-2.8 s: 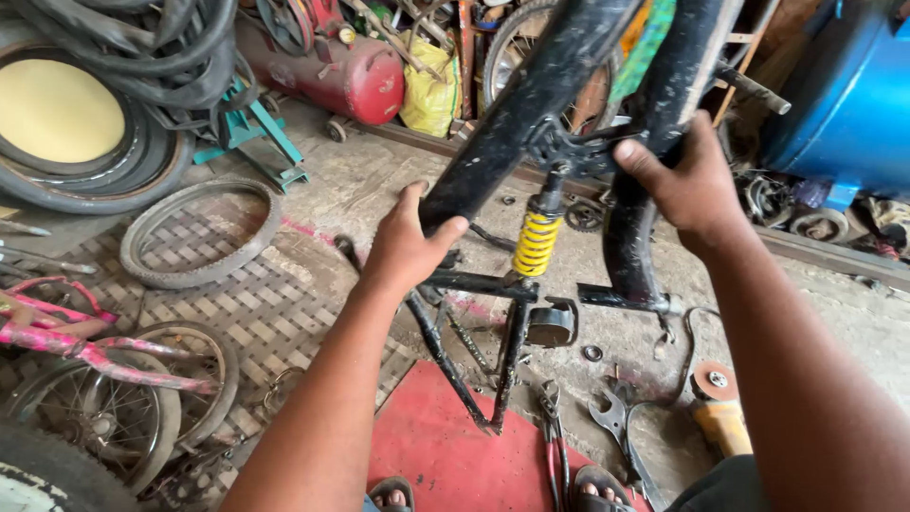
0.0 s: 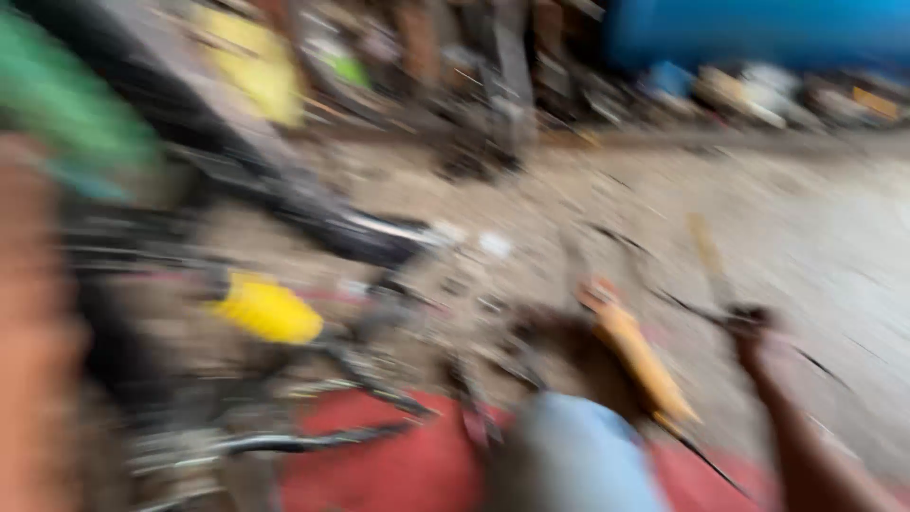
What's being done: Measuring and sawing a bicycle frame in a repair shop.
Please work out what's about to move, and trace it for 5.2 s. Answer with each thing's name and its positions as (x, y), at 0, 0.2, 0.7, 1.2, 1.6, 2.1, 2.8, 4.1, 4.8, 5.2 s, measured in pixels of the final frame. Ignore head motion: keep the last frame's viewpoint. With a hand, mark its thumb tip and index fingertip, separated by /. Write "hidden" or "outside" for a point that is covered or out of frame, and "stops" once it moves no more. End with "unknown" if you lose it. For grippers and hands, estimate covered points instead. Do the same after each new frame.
black bicycle frame with yellow spring: (156, 242) (181, 275) (10, 127) outside outside outside outside outside outside outside
yellow hacksaw blade with black grip: (725, 292) (697, 145) outside outside outside outside outside outside outside outside
left hand: outside/(57, 167) (83, 159)/outside outside unknown
right hand: (721, 318)/(730, 307) (681, 254)/(685, 244) outside outside outside outside outside unknown

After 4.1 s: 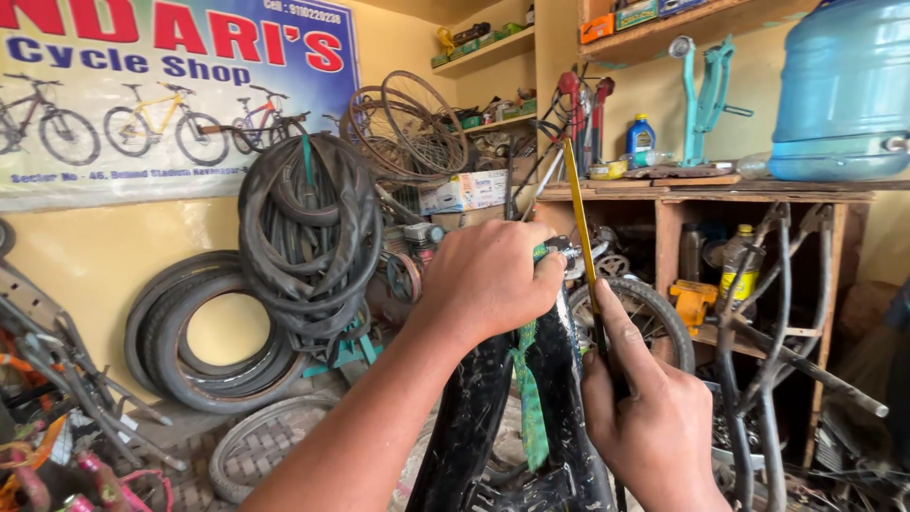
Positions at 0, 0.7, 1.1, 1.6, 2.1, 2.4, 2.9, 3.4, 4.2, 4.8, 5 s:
yellow hacksaw blade with black grip: (594, 306) (599, 300) (599, 300) (596, 285) (596, 288) (595, 280) (623, 307) (593, 303) (590, 306) (586, 299) (583, 277)
left hand: (555, 258)/(544, 249) (580, 258)/(580, 238) (580, 256)/(582, 244) (578, 259)/(582, 245) (577, 263)/(581, 245) (577, 263)/(581, 243) (574, 257)/(570, 254) (572, 258)/(569, 244) (571, 258)/(558, 255) stops
right hand: (597, 361)/(606, 284) (593, 361)/(615, 282) (590, 358)/(612, 283) (583, 349)/(603, 276) (589, 353)/(604, 281) (587, 348)/(603, 275) (607, 363)/(637, 298) (586, 366)/(602, 297) (588, 370)/(597, 299) (586, 360)/(593, 290) (585, 341)/(590, 268)

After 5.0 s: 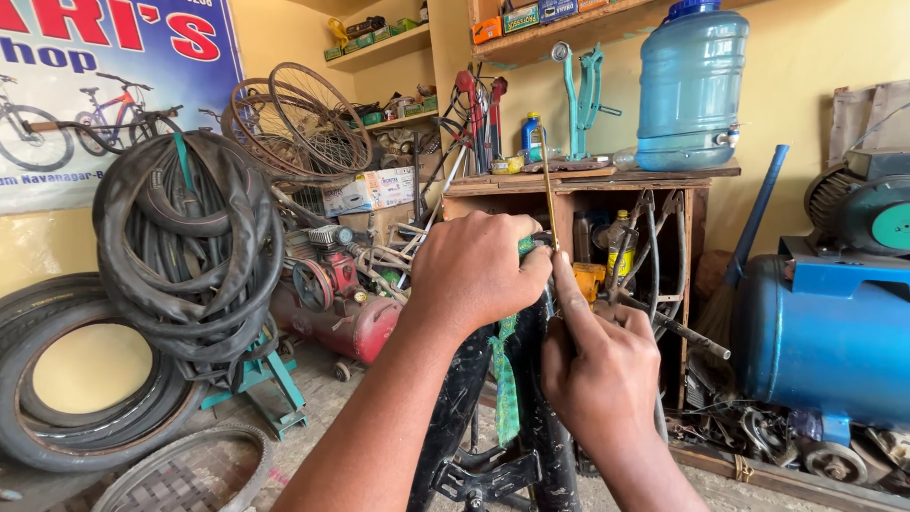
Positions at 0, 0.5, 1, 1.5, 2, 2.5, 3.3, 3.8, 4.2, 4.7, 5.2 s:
right hand: (563, 330)/(564, 259) (564, 347)/(571, 279) (565, 334)/(567, 261) (564, 330)/(564, 255) (565, 326)/(562, 250) (561, 318)/(559, 244) (564, 341)/(563, 269) (563, 338)/(562, 265) (561, 350)/(562, 278) (568, 339)/(568, 267) (565, 338)/(566, 270)

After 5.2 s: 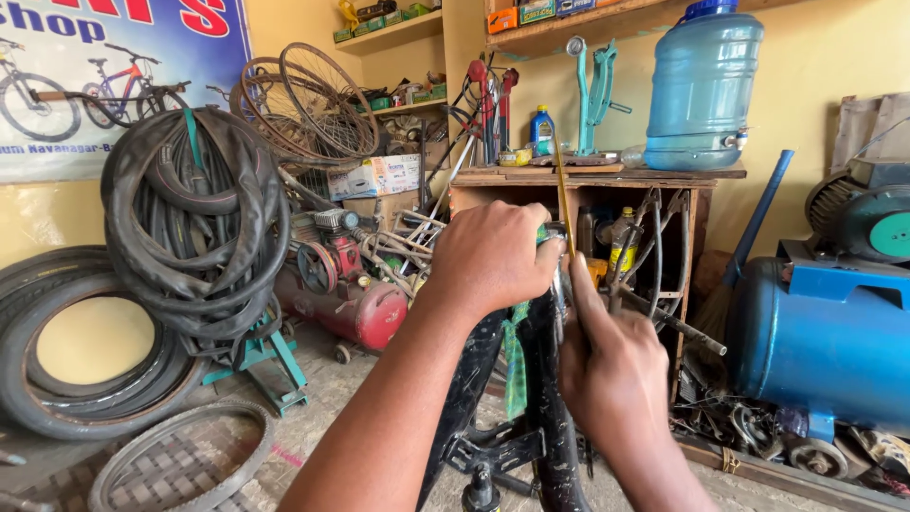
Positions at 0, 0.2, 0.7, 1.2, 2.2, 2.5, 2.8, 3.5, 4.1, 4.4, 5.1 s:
yellow hacksaw blade with black grip: (573, 263) (575, 270) (575, 289) (576, 290) (573, 276) (571, 261) (572, 260) (582, 283) (577, 289) (574, 286) (568, 252)
right hand: (577, 324)/(581, 259) (579, 325)/(585, 261) (586, 343)/(586, 278) (584, 350)/(585, 287) (584, 333)/(581, 268) (584, 319)/(582, 257) (584, 318)/(582, 255) (591, 351)/(589, 278) (588, 362)/(584, 285) (586, 353)/(581, 280) (579, 314)/(580, 246)

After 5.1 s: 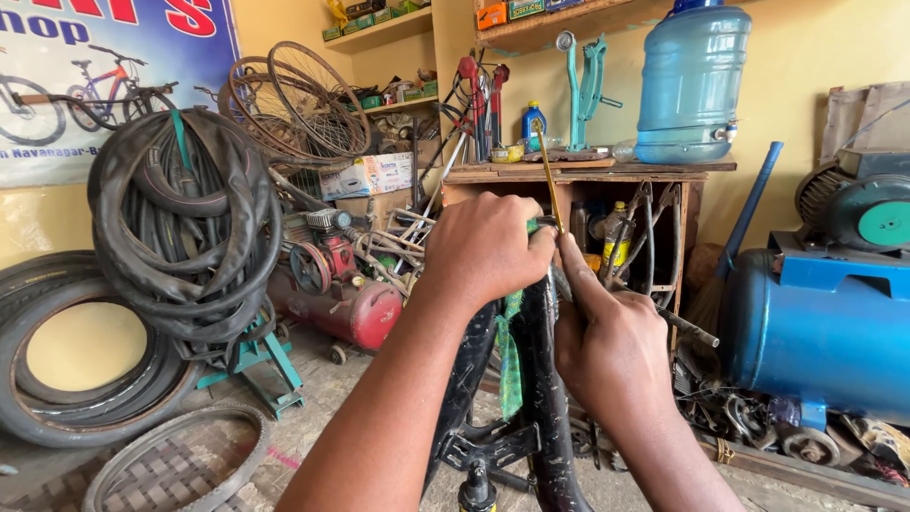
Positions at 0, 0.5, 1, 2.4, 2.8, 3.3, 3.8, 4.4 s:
black bicycle frame with yellow spring: (536, 375) (541, 376) (540, 375) (542, 377) (544, 377) (543, 377) (537, 372) (510, 374)
yellow hacksaw blade with black grip: (562, 245) (564, 242) (564, 243) (568, 270) (611, 305) (636, 335) (574, 362) (572, 364)
left hand: (546, 234)/(529, 229) (550, 233)/(531, 230) (547, 232)/(529, 229) (548, 232)/(529, 230) (552, 226)/(531, 230) (541, 209)/(525, 226) (526, 202)/(524, 193) (428, 321)/(411, 280)
right hand: (574, 307)/(574, 238) (575, 307)/(576, 238) (575, 307)/(575, 239) (575, 332)/(576, 264) (592, 356)/(619, 288) (603, 378)/(627, 330) (534, 399)/(558, 387) (533, 406)/(558, 393)

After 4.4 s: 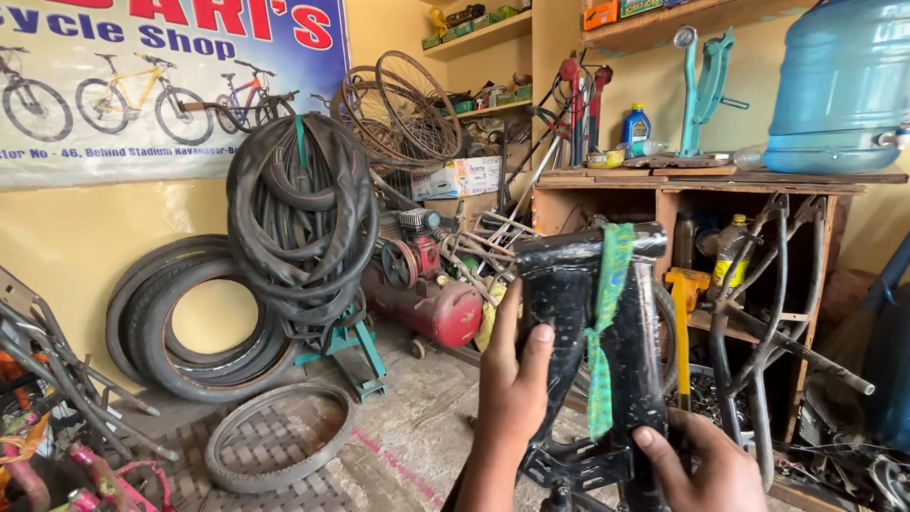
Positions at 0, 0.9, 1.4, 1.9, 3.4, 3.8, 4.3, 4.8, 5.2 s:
black bicycle frame with yellow spring: (619, 391) (623, 390) (619, 385) (623, 391) (623, 391) (591, 400) (568, 408) (561, 414) (559, 415)
yellow hacksaw blade with black grip: (684, 391) (710, 395) (681, 425) (674, 417) (700, 374) (623, 329) (563, 311) (568, 309) (560, 306)
left hand: (545, 324)/(526, 283) (549, 334)/(531, 291) (542, 331)/(516, 288) (539, 330)/(522, 286) (538, 322)/(483, 262) (523, 284)/(511, 251) (532, 275)/(526, 251) (544, 272)/(535, 249) (543, 274)/(534, 249)
right hand: (637, 429)/(664, 421) (659, 434)/(678, 412) (648, 468)/(663, 435) (654, 448)/(660, 444) (699, 431)/(694, 392) (623, 371)/(637, 323) (561, 346)/(592, 283) (564, 341)/(586, 286) (558, 338)/(572, 287)

